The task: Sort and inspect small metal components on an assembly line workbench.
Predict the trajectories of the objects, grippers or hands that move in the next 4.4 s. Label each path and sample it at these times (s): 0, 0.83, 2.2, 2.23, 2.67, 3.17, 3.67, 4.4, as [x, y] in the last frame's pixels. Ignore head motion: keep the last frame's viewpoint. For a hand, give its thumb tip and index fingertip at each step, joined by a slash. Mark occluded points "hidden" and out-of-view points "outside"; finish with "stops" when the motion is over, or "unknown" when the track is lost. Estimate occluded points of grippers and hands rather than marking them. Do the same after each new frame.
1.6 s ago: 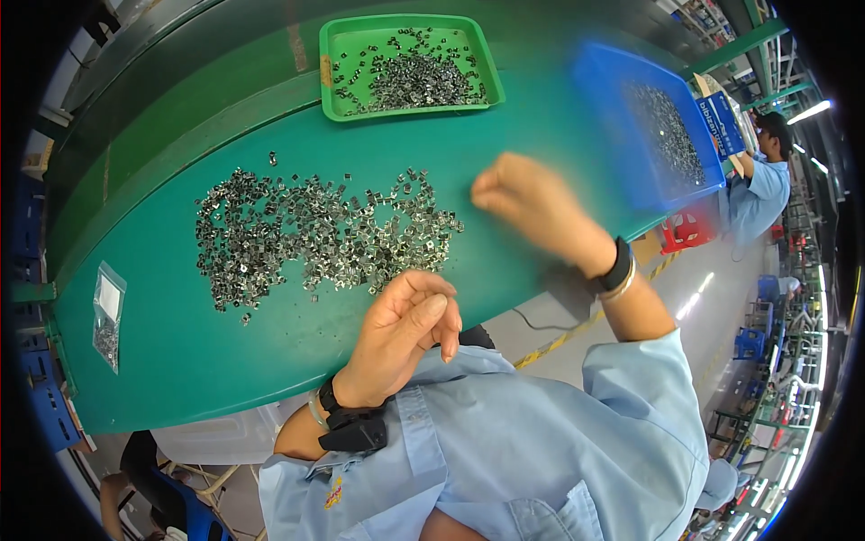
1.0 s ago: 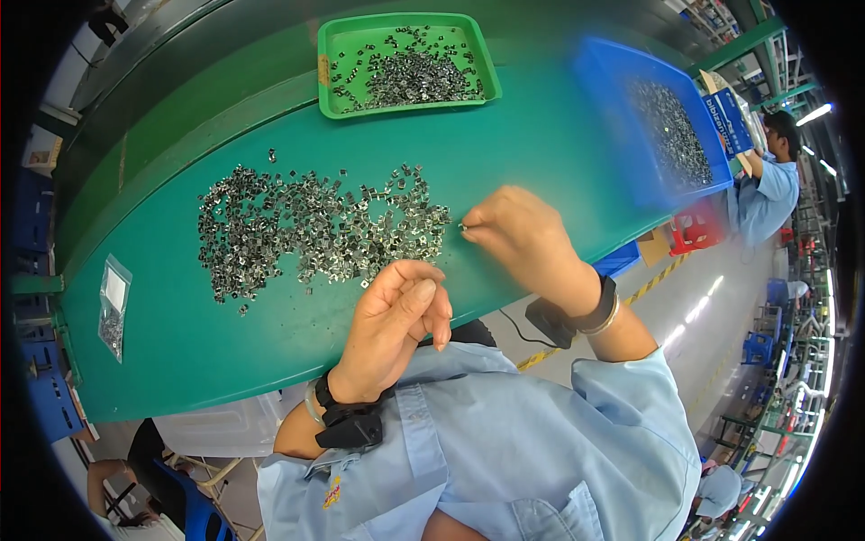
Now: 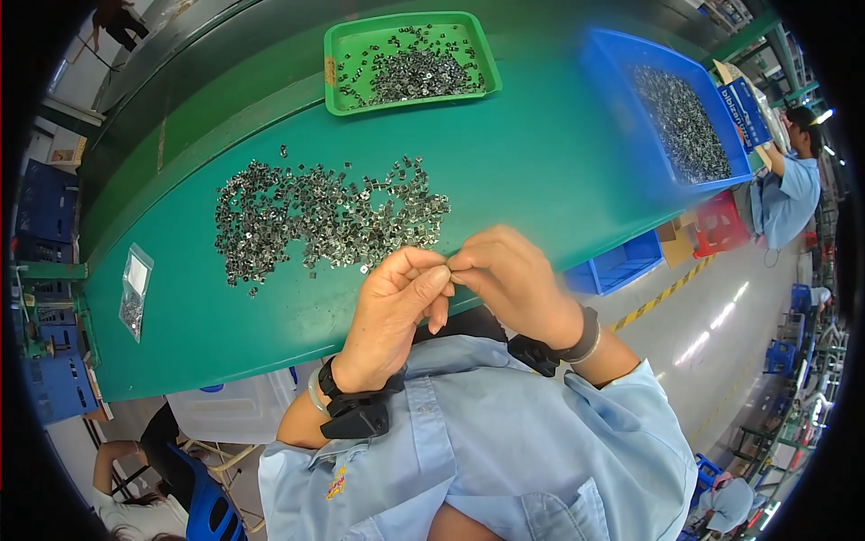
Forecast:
small metal component: [447, 266] [451, 284] [454, 289] [454, 289] [448, 278] hidden hidden hidden
left hand: [434, 270]/[445, 267] [435, 283]/[444, 287] [438, 282]/[444, 288] [437, 282]/[443, 288] [431, 272]/[444, 273] [404, 270]/[421, 259] [412, 276]/[427, 266] [413, 275]/[426, 268]
right hand: [456, 276]/[459, 261] [461, 291]/[463, 277] [461, 293]/[468, 288] [461, 293]/[468, 288] [456, 277]/[461, 271] [450, 97]/[450, 83] [492, 189]/[488, 177] [494, 194]/[488, 178]

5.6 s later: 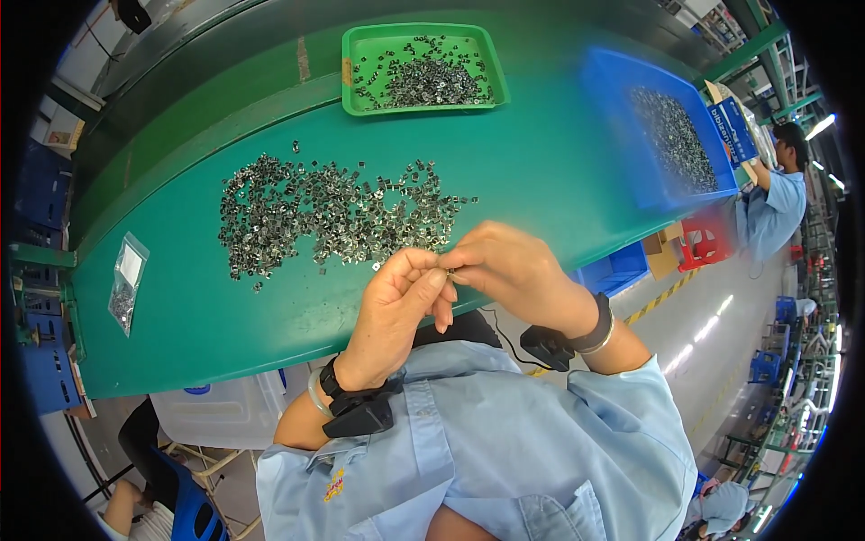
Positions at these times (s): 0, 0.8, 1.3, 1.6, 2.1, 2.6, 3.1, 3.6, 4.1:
small metal component: [449, 270] [447, 274] [445, 276] [446, 278] [451, 287] [453, 287] [453, 291] [456, 285] hidden
left hand: [435, 271]/[445, 269] [433, 274]/[444, 270] [428, 273]/[448, 272] [431, 275]/[446, 277] [436, 281]/[444, 289] [435, 277]/[446, 286] [434, 285]/[443, 290] [439, 277]/[447, 287] [423, 255]/[444, 253]

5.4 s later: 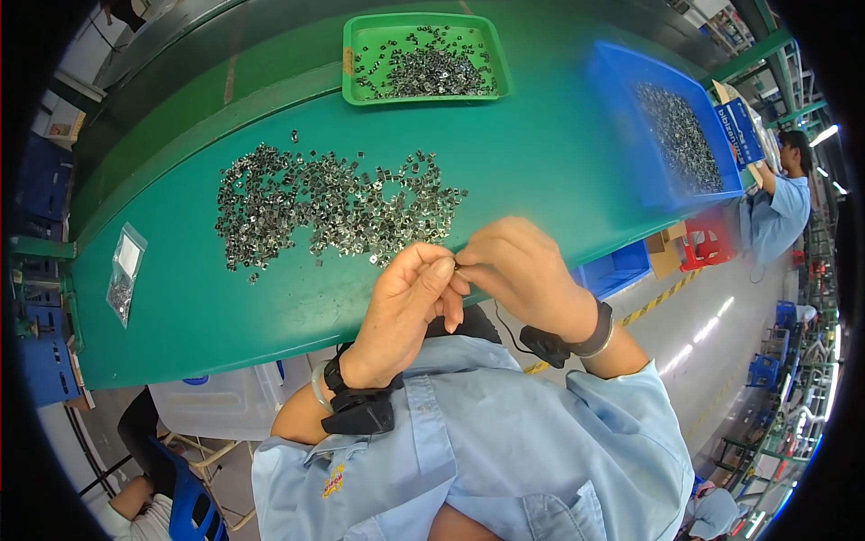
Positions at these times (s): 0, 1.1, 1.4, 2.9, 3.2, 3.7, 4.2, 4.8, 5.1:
small metal component: [456, 265] [462, 279] [466, 285] hidden hidden hidden hidden hidden hidden
small metal component: [464, 193] [464, 193] [464, 193] [464, 193] [475, 200] [454, 264] [452, 272] [450, 279] [452, 284]
left hand: [440, 261]/[455, 263] [449, 276]/[453, 284] [448, 275]/[459, 286] [432, 271]/[450, 263] [431, 272]/[449, 262] [440, 264]/[453, 264] [438, 271]/[454, 270] [434, 272]/[440, 282] [438, 279]/[443, 287]
right hand: [470, 271]/[472, 259] [470, 288]/[476, 277] [474, 291]/[481, 281] [488, 188]/[482, 172] [482, 212]/[481, 197] [467, 272]/[468, 259] [463, 280]/[467, 265] [459, 288]/[462, 268] [461, 292]/[463, 274]

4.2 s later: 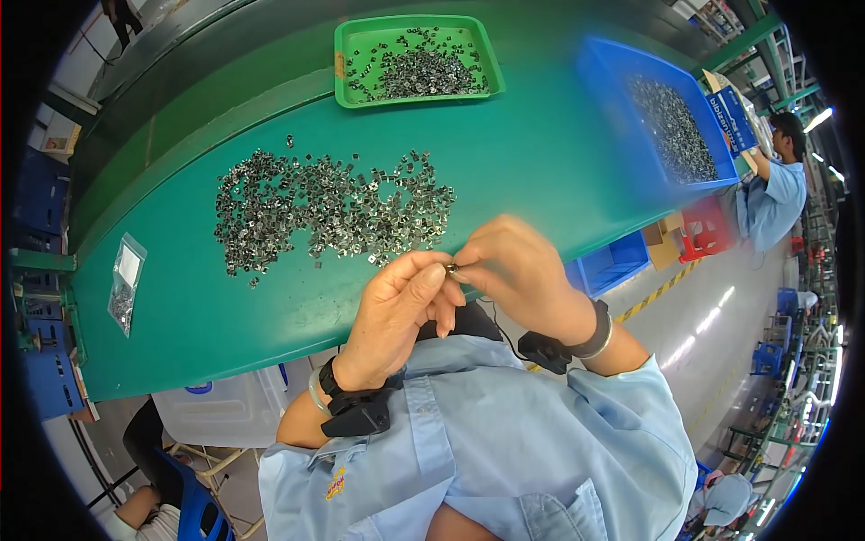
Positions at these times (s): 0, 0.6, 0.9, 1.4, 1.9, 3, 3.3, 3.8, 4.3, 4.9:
small metal component: hidden hidden hidden hidden hidden hidden [456, 197] [455, 218] [476, 177] [497, 163]
left hand: [436, 267]/[452, 266] [432, 268]/[438, 278] [436, 275]/[441, 283] [432, 273]/[445, 278] [435, 273]/[438, 282] [419, 261]/[440, 254] [427, 267]/[445, 260] [427, 256]/[445, 249] [424, 246]/[438, 234] [423, 255]/[439, 243]
right hand: [461, 276]/[465, 260] [458, 284]/[460, 264] [460, 287]/[461, 269] [461, 287]/[465, 274] [456, 290]/[460, 281] [466, 80]/[467, 72] [471, 205]/[472, 194] [472, 220]/[476, 212] [500, 177]/[493, 164] [507, 170]/[507, 159]

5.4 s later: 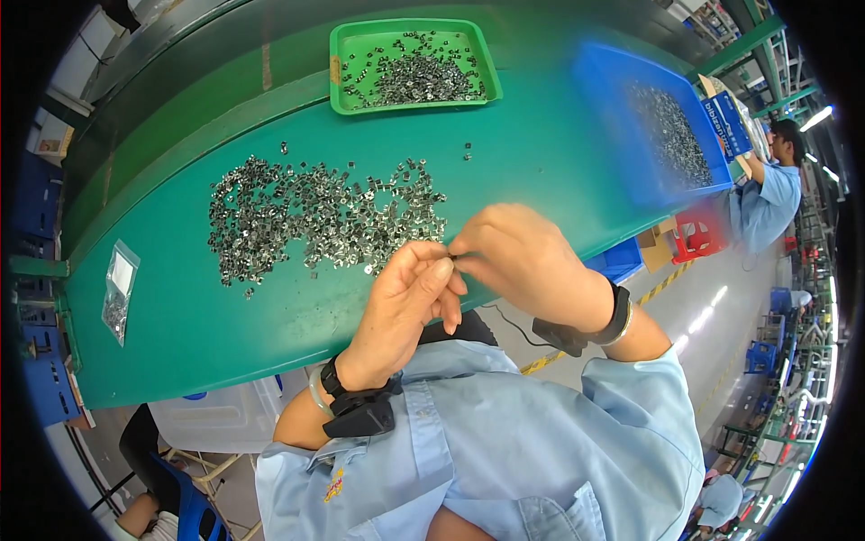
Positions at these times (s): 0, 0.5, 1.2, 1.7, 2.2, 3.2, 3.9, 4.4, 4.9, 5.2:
small metal component: [451, 256] [447, 272] [445, 276] [444, 279] [450, 283] [457, 292] [509, 217] [540, 170] [532, 183] [471, 251]
left hand: [438, 263]/[451, 256] [430, 272]/[447, 273] [427, 274]/[446, 280] [426, 274]/[440, 278] [434, 279]/[440, 289] [443, 286]/[446, 291] [416, 257]/[439, 253] [423, 271]/[442, 265] [431, 270]/[450, 265] [446, 257]/[467, 257]
right hand: [468, 262]/[465, 248] [458, 283]/[456, 264] [455, 285]/[455, 267] [454, 286]/[455, 273] [460, 295]/[462, 281] [463, 299]/[469, 293] [462, 169]/[464, 159] [554, 164]/[550, 150] [541, 192]/[540, 182] [474, 260]/[482, 247]

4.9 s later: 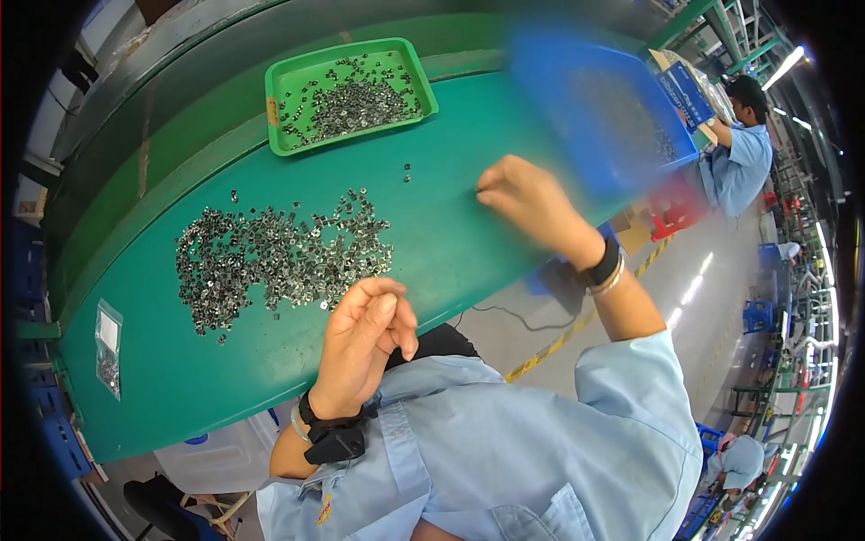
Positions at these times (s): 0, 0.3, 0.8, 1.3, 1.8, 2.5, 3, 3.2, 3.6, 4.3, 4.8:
small metal component: [478, 192] [418, 273] [401, 298] [402, 306] [406, 311] [408, 316] [408, 311] [409, 310] hidden hidden hidden
small metal component: [407, 166] [407, 166] [407, 166] [407, 166] [407, 166] [407, 166] [407, 166] [407, 166] [408, 167] [410, 167] [391, 275]
left hand: [381, 297]/[400, 289] [393, 283]/[416, 279] [383, 299]/[400, 294] [386, 306]/[401, 305] [390, 309]/[401, 316] [387, 312]/[399, 316] [388, 306]/[398, 313] [387, 302]/[400, 312] [370, 291]/[388, 285] [380, 306]/[397, 297] [373, 287]/[393, 278]
right hand: [489, 200]/[487, 190] [424, 281]/[427, 268] [410, 305]/[410, 292] [414, 311]/[415, 303] [419, 320]/[418, 308] [417, 320]/[420, 310] [416, 316]/[420, 308] [415, 314]/[420, 306] [400, 178]/[403, 170] [426, 170]/[424, 158] [406, 282]/[401, 266]

